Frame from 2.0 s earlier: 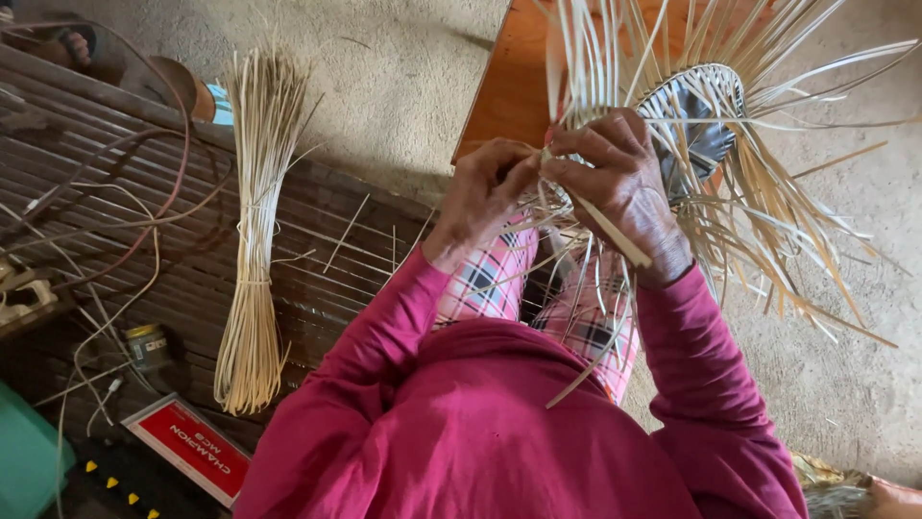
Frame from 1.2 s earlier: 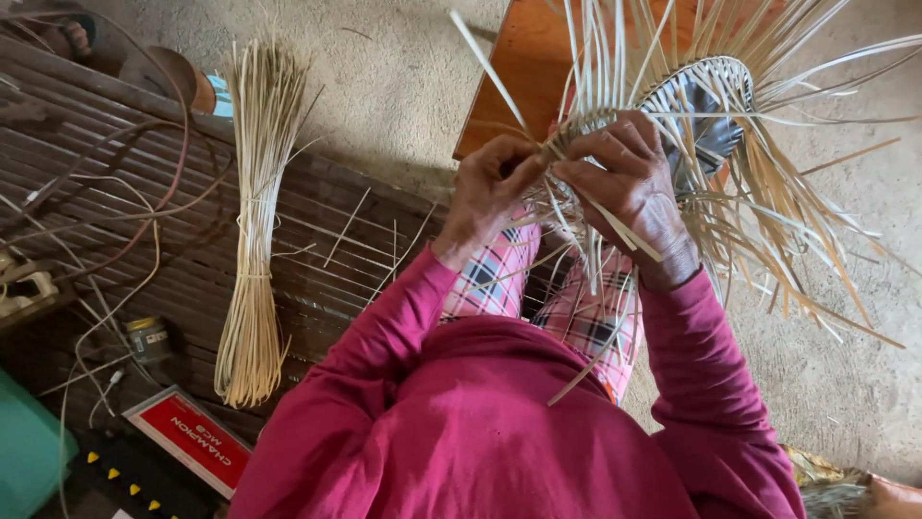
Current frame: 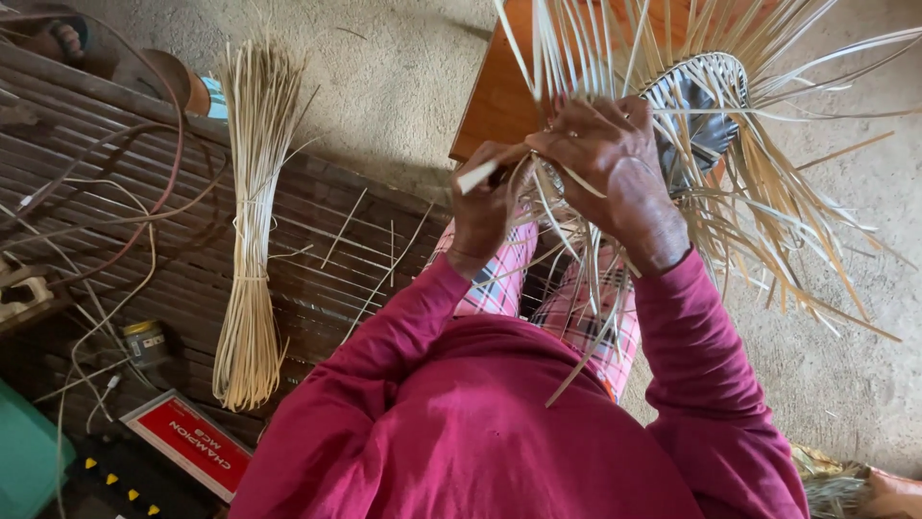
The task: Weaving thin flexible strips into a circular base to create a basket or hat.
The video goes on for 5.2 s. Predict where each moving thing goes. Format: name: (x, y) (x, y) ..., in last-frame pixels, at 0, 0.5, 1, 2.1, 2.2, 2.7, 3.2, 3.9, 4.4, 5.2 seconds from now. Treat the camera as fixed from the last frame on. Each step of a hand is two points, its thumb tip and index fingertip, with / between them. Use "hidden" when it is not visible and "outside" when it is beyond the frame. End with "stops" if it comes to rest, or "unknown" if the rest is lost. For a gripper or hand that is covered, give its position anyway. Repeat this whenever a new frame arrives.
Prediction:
left hand: (528, 161)/(526, 161) (522, 152)/(526, 165) (521, 165)/(524, 165) (519, 166)/(522, 160) (523, 167)/(520, 168) (532, 194)/(533, 198) (521, 165)/(521, 163) (529, 164)/(535, 158) (529, 170)/(532, 159) (532, 157)/(532, 173)
right hand: (537, 151)/(533, 148) (542, 144)/(542, 150) (550, 147)/(545, 149) (541, 136)/(545, 144) (541, 136)/(544, 145) (527, 163)/(536, 159) (531, 156)/(543, 156) (540, 164)/(552, 164) (541, 143)/(544, 156) (548, 158)/(559, 158)

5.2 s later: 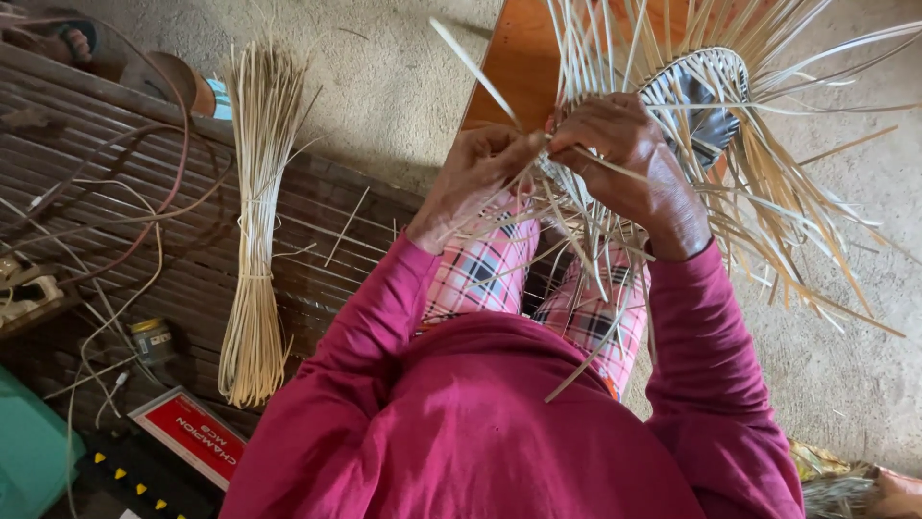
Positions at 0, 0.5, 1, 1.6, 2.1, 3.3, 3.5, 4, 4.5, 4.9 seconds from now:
left hand: (531, 156)/(532, 172) (533, 166)/(534, 173) (533, 170)/(543, 163) (533, 172)/(536, 166) (533, 158)/(536, 164) (526, 157)/(522, 184) (525, 158)/(532, 159) (529, 170)/(536, 164) (537, 169)/(534, 155) (532, 159)/(531, 152)
right hand: (548, 157)/(558, 157) (545, 150)/(535, 154) (537, 151)/(541, 153) (548, 156)/(537, 162) (547, 179)/(541, 170) (554, 166)/(553, 159) (560, 174)/(550, 141) (550, 137)/(550, 152) (533, 126)/(543, 144) (551, 152)/(544, 152)

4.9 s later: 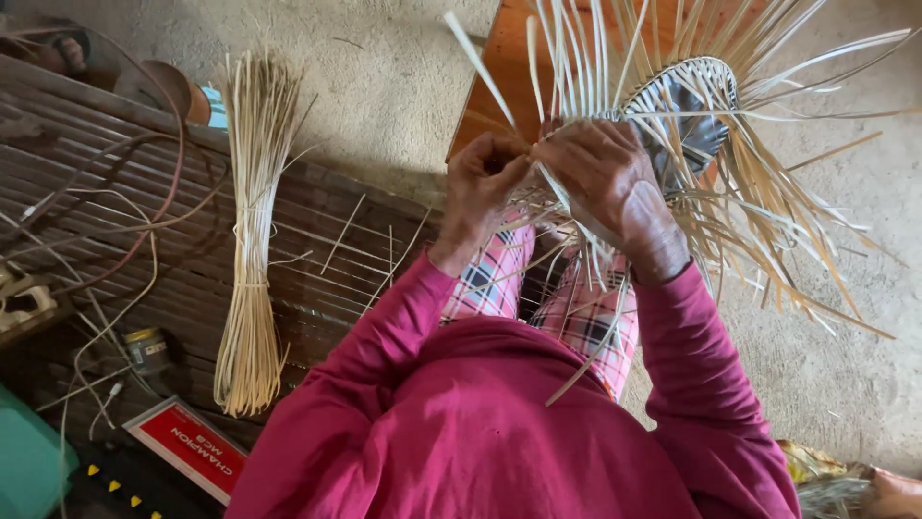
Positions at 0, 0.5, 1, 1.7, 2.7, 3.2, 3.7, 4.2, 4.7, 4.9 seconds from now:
left hand: (529, 165)/(527, 159) (518, 154)/(514, 151) (522, 156)/(530, 162) (530, 160)/(535, 157) (539, 121)/(521, 150) (551, 139)/(529, 174) (516, 134)/(522, 169) (560, 123)/(537, 159) (566, 134)/(538, 153) (560, 136)/(535, 148)
right hand: (546, 158)/(539, 158) (537, 160)/(537, 164) (540, 147)/(543, 148) (533, 129)/(548, 146) (569, 196)/(572, 208) (567, 199)/(563, 206) (568, 193)/(577, 193) (574, 204)/(578, 213) (582, 250)/(586, 247) (659, 246)/(662, 227)

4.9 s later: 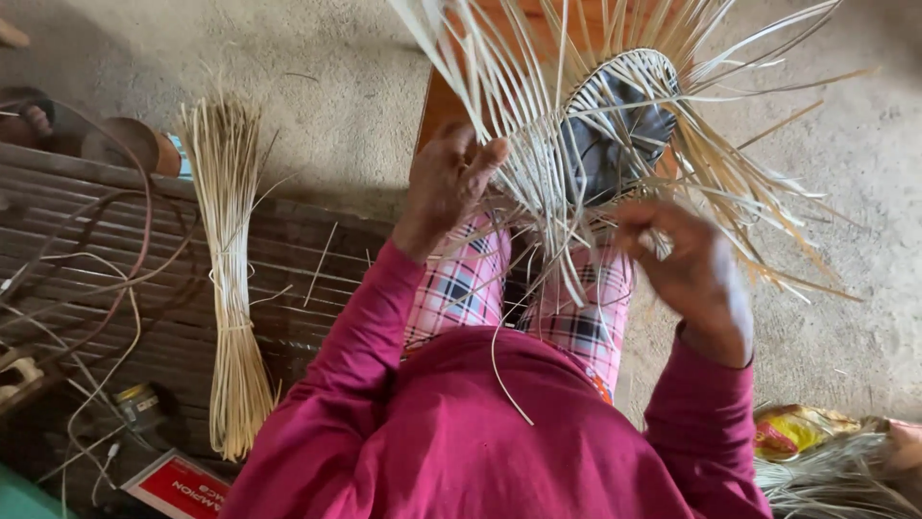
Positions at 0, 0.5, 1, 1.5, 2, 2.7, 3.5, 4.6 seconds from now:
left hand: (495, 141)/(479, 155) (405, 201)/(404, 202) (474, 167)/(472, 146) (483, 158)/(485, 158) (489, 161)/(488, 169) (481, 154)/(475, 174) (485, 155)/(481, 175) (493, 163)/(480, 165)
right hand: (606, 234)/(606, 215) (571, 151)/(569, 153) (549, 158)/(554, 163) (554, 148)/(559, 169) (530, 154)/(535, 151) (530, 146)/(540, 177) (513, 168)/(531, 181) (526, 163)/(539, 173)

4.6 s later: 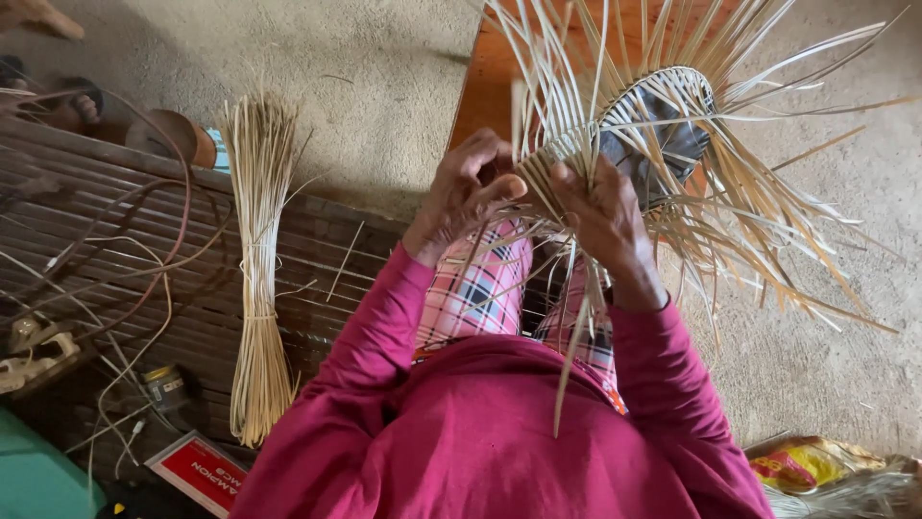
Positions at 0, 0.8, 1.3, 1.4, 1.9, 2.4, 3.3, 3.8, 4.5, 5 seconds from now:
partly woven basket with dark round base: (621, 144) (616, 146) (618, 147) (615, 146) (615, 147) (613, 153) (606, 158) (603, 156) (612, 151) (618, 152)
left hand: (524, 172)/(510, 173) (505, 181)/(501, 194) (490, 187)/(486, 191) (496, 193)/(486, 191) (499, 174)/(498, 151) (495, 191)/(502, 182) (502, 168)/(494, 177) (495, 174)/(495, 181) (521, 165)/(497, 169) (511, 155)/(507, 174)
right hand: (555, 174)/(566, 184) (536, 213)/(529, 176) (527, 220)/(515, 189) (526, 220)/(515, 187) (523, 204)/(517, 193) (522, 195)/(518, 191) (517, 193)/(516, 191) (528, 200)/(526, 199) (524, 196)/(521, 196) (583, 317)/(583, 313)

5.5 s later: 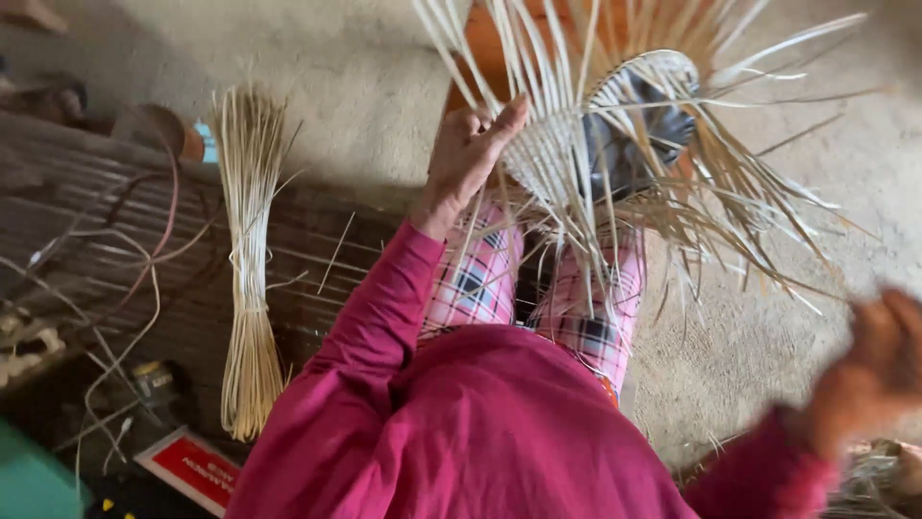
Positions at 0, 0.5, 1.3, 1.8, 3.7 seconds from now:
tied bundle of pale strips: (248, 261) (248, 261) (248, 261) (248, 261) (281, 174)
left hand: (519, 118)/(519, 136) (542, 113)/(534, 147) (521, 125)/(519, 127) (274, 271)/(209, 243) (287, 152)/(269, 151)
right hand: (862, 310)/(868, 299) (552, 128)/(552, 132) (614, 315)/(616, 318) (680, 361)/(677, 323) (860, 330)/(878, 337)

